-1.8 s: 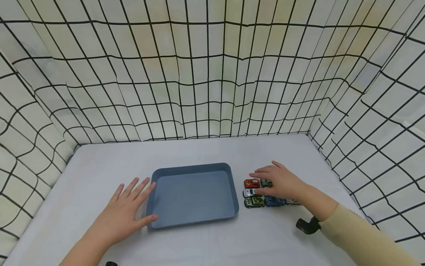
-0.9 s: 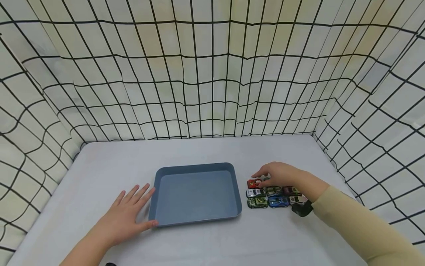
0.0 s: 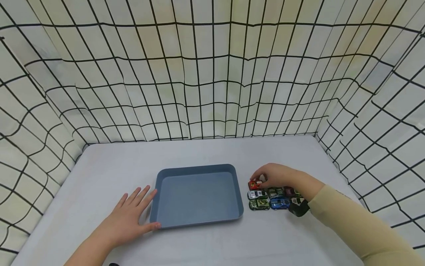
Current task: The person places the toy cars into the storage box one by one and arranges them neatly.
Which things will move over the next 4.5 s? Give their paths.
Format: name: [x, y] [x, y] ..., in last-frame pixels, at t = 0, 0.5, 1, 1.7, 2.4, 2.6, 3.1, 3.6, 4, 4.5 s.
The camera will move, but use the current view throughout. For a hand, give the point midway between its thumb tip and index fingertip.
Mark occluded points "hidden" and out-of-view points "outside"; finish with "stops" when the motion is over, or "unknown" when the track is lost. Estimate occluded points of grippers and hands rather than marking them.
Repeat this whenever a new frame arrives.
red toy car with white and yellow markings: [256, 185] [254, 184] [254, 179] [239, 175] [198, 181] [189, 184] [182, 196] [176, 208] [174, 210] [173, 211]
right hand: [246, 183] [244, 183] [243, 178] [229, 175] [188, 181] [180, 183] [171, 195] [166, 207] stops

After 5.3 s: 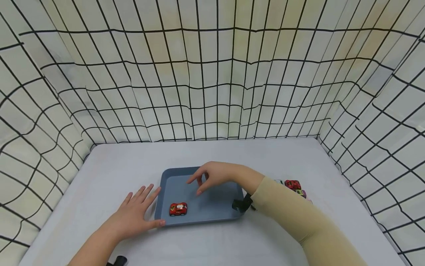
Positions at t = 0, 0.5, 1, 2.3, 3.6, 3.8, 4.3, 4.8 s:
white and dark green toy police car: [259, 195] [259, 195] [259, 195] [258, 195] [259, 182] [257, 178] [247, 175] [224, 176]
right hand: [185, 188] [219, 182] [245, 183] [249, 193] [248, 181] [247, 178] [235, 174] [214, 176]

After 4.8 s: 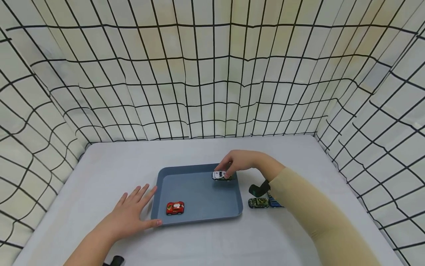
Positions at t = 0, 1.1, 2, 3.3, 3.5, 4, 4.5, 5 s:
white and dark green toy police car: [221, 175] [180, 189] [176, 193] stops
right hand: [211, 174] [171, 187] [165, 190] [222, 181] [235, 184] [246, 191] [248, 203] [248, 201]

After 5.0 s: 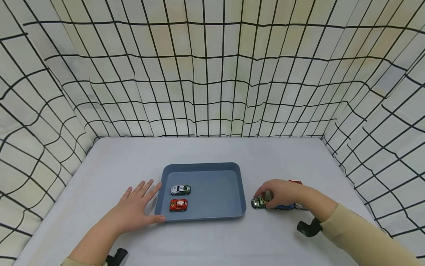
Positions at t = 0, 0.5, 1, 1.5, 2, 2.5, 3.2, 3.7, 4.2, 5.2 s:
green camouflage toy car: [261, 202] [262, 191] [251, 179] [232, 174] [205, 176] [189, 175] [184, 178] stops
right hand: [252, 202] [253, 191] [242, 179] [222, 174] [197, 175] [180, 174] [176, 178] [173, 178] [177, 175] [219, 171]

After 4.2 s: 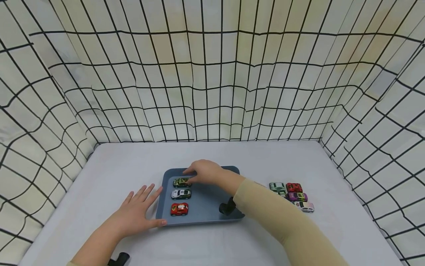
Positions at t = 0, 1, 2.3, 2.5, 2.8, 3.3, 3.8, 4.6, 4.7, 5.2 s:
pale mint green toy car: [277, 186] [277, 186] [277, 186] [277, 185] [277, 186] [275, 181] [268, 174] [231, 185] [224, 189] [204, 196]
right hand: [177, 178] [219, 174] [266, 182] [266, 185] [266, 185] [263, 180] [257, 173] [218, 184] [212, 187] [192, 195]

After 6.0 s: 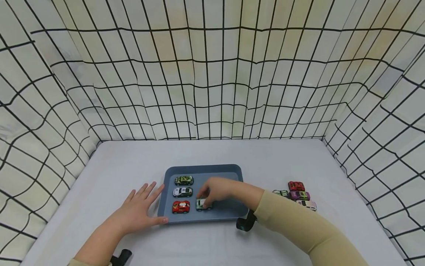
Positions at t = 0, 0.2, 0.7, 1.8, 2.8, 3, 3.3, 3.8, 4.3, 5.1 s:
right hand: [192, 203] [192, 203] [192, 204] [193, 198] [241, 183] [255, 183] [267, 182] [271, 188] [270, 194] [267, 192]

